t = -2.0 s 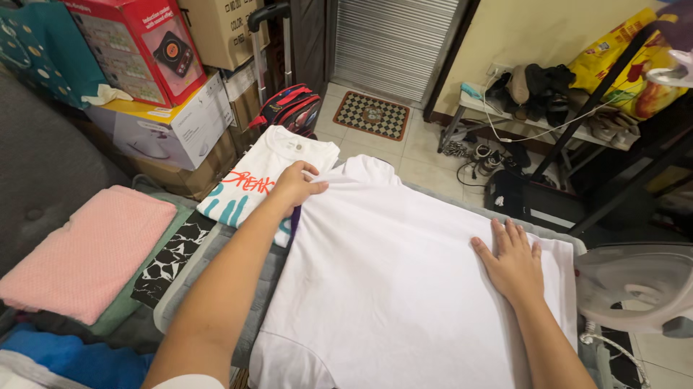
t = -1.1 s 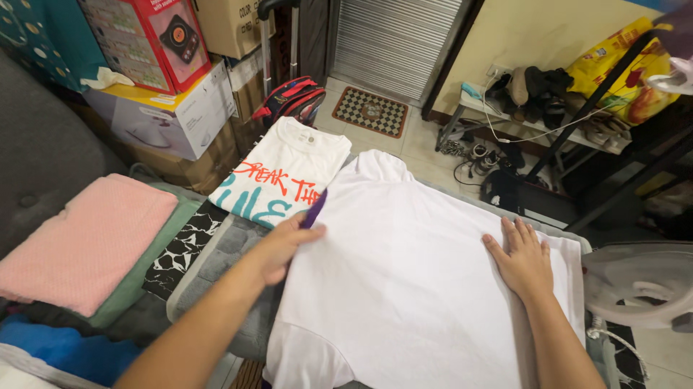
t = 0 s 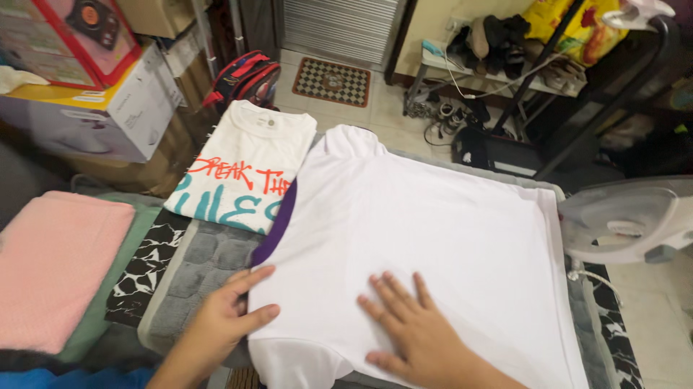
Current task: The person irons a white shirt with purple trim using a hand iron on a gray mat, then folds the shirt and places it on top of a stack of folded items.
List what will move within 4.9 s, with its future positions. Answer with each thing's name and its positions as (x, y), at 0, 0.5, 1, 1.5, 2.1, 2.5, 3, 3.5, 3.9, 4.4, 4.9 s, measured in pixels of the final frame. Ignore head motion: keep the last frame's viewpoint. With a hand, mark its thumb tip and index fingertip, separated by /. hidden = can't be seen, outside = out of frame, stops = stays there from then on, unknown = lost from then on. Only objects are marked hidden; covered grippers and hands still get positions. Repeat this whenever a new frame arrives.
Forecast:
white T-shirt with purple trim: (412, 259) (405, 261) (389, 261) (400, 265) (403, 267) (404, 269) (408, 264) (401, 254) (408, 254) (406, 256) (407, 268)
left hand: (277, 313)/(277, 274) (254, 290)/(258, 284) (231, 318)/(238, 302) (293, 205)/(281, 191) (314, 125)/(307, 123) (318, 136)/(310, 130) (314, 135)/(305, 125) (312, 144)/(314, 134) (347, 146)/(345, 138) (369, 210)/(366, 182) (271, 281)/(243, 252)
right hand: (368, 353)/(364, 294) (456, 274)/(455, 245) (480, 196)/(496, 174) (484, 263)/(492, 244) outside outside (532, 202)/(528, 193) (526, 191)/(528, 190) (497, 184)/(503, 173) (450, 226)/(467, 197) (455, 272)/(466, 235)

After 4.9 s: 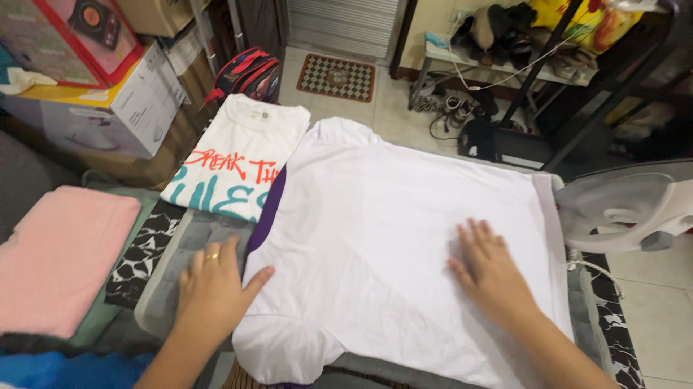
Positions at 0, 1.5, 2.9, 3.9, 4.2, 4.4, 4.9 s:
white T-shirt with purple trim: (401, 257) (402, 258) (392, 240) (400, 242) (416, 254) (415, 248) (404, 229)
white and gray clothes iron: (625, 207) (625, 207) (329, 302) (432, 285) (339, 199) (356, 224) (442, 257)
left hand: (268, 270)/(241, 242) (313, 293)/(301, 245) (268, 254)/(259, 237) (286, 214)/(277, 189) (308, 146)/(300, 140) (318, 148)/(306, 143) (317, 137)/(308, 138)
right hand: (451, 262)/(462, 226) (495, 336)/(527, 289) (331, 313)/(340, 275) (429, 284)/(446, 251) (315, 175)/(348, 169) (343, 202)/(373, 197) (437, 243)/(464, 232)

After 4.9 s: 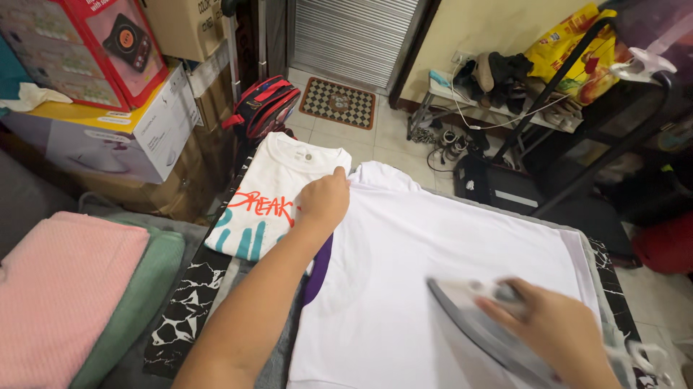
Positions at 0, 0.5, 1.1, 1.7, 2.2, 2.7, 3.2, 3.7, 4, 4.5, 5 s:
white T-shirt with purple trim: (433, 281) (439, 296) (439, 298) (447, 301) (447, 301) (447, 301) (447, 301) (447, 301) (447, 301) (446, 313) (451, 314)
white and gray clothes iron: (493, 324) (402, 227) (519, 342) (492, 272) (555, 317) (570, 267) (590, 290) (473, 223) (512, 235) (567, 276) (406, 224)
left hand: (348, 181)/(338, 182) (347, 181)/(338, 184) (402, 222)/(397, 205) (419, 268)/(413, 231) (417, 266)/(411, 229) (411, 266)/(407, 231) (412, 265)/(408, 229) (413, 255)/(398, 212) (411, 251)/(397, 210) (356, 216)/(355, 205) (338, 203)/(341, 194)
right hand: (481, 305)/(502, 292) (384, 203)/(413, 200) (508, 315)/(532, 316) (476, 240)/(500, 244) (539, 282)/(566, 300) (555, 231)/(583, 238) (568, 280)/(585, 261) (451, 192)/(481, 184) (491, 202)/(526, 195) (545, 256)/(564, 244) (376, 205)/(403, 203)

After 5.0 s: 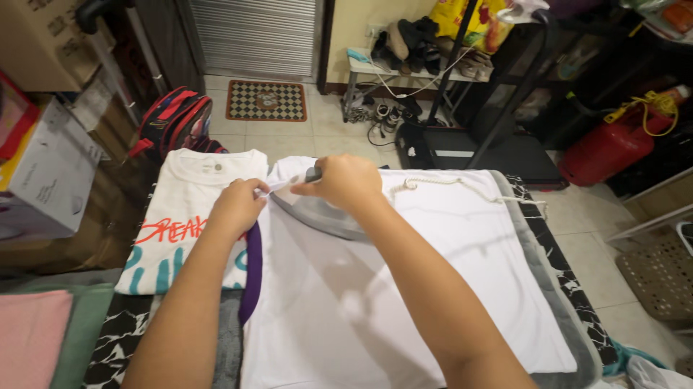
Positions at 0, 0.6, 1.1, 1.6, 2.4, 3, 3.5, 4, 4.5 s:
white T-shirt with purple trim: (390, 276) (390, 277) (404, 280) (404, 280) (404, 280) (404, 280) (404, 280) (404, 280) (386, 281)
white and gray clothes iron: (323, 205) (524, 258) (340, 285) (487, 316) (341, 353) (570, 343) (567, 186) (557, 180) (565, 183)
left hand: (265, 201)/(266, 192) (264, 205)/(263, 192) (286, 269)/(294, 248) (301, 337)/(284, 288) (297, 305)/(311, 292) (291, 341)/(296, 303) (244, 362)/(253, 329) (236, 364)/(246, 333) outside/(237, 383)
right hand: (292, 194)/(322, 185) (505, 244)/(530, 222) (309, 293)/(332, 263) (464, 321)/(477, 288) outside/(319, 341) (539, 331)/(555, 308) (593, 197)/(582, 197) (565, 200)/(565, 197) (549, 368)/(540, 337)

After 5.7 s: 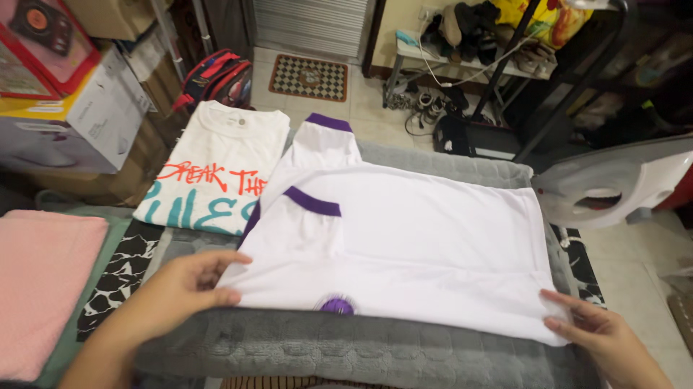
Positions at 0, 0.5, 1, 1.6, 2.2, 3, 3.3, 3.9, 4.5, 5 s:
white T-shirt with purple trim: (395, 243) (394, 269) (398, 269) (398, 269) (394, 262) (390, 261) (406, 263) (399, 279) (402, 288) (407, 295)
left hand: (240, 298)/(252, 260) (242, 322)/(243, 281) (358, 332)/(352, 286) (296, 311)/(307, 291) (244, 292)/(252, 262) (305, 158)/(301, 137) (315, 144)/(302, 138) (264, 262)/(284, 249) (279, 285)/(271, 278) (281, 228)/(264, 209)
right hand: (549, 320)/(547, 295) (574, 368)/(574, 327) (398, 344)/(417, 295) (432, 277)/(435, 254) (317, 308)/(295, 292) (520, 218)/(519, 205) (522, 221)/(527, 211) (553, 292)/(555, 279) (536, 297)/(536, 279) (548, 279)/(569, 288)

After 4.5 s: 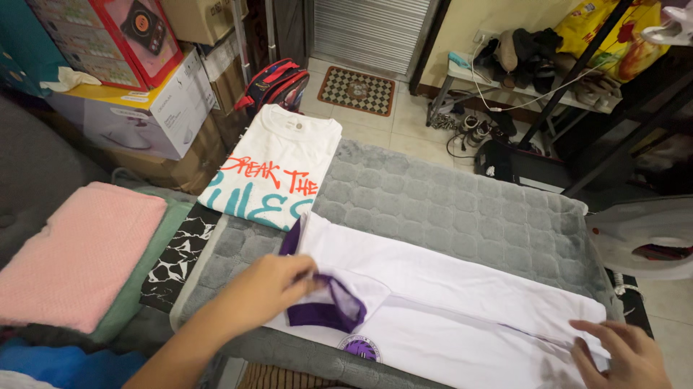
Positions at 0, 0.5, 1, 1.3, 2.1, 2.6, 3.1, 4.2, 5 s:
white T-shirt with purple trim: (433, 308) (437, 316) (436, 315) (466, 318) (426, 303) (413, 301) (412, 301) (469, 228) (424, 251)
left hand: (315, 283)/(307, 275) (323, 229)/(308, 208) (344, 271)/(342, 240) (390, 326)/(385, 266) (392, 261)/(405, 253) (351, 292)/(346, 231) (407, 290)/(395, 238) (411, 172)/(468, 194) (398, 185)/(395, 175)
right hand: (578, 343)/(580, 324) (594, 326)/(618, 340) (577, 335)/(584, 340) (647, 347)/(649, 346) (465, 288)/(469, 261) (463, 340)/(472, 324) (416, 331)/(452, 271) (471, 322)/(463, 312) (369, 325)/(357, 305)

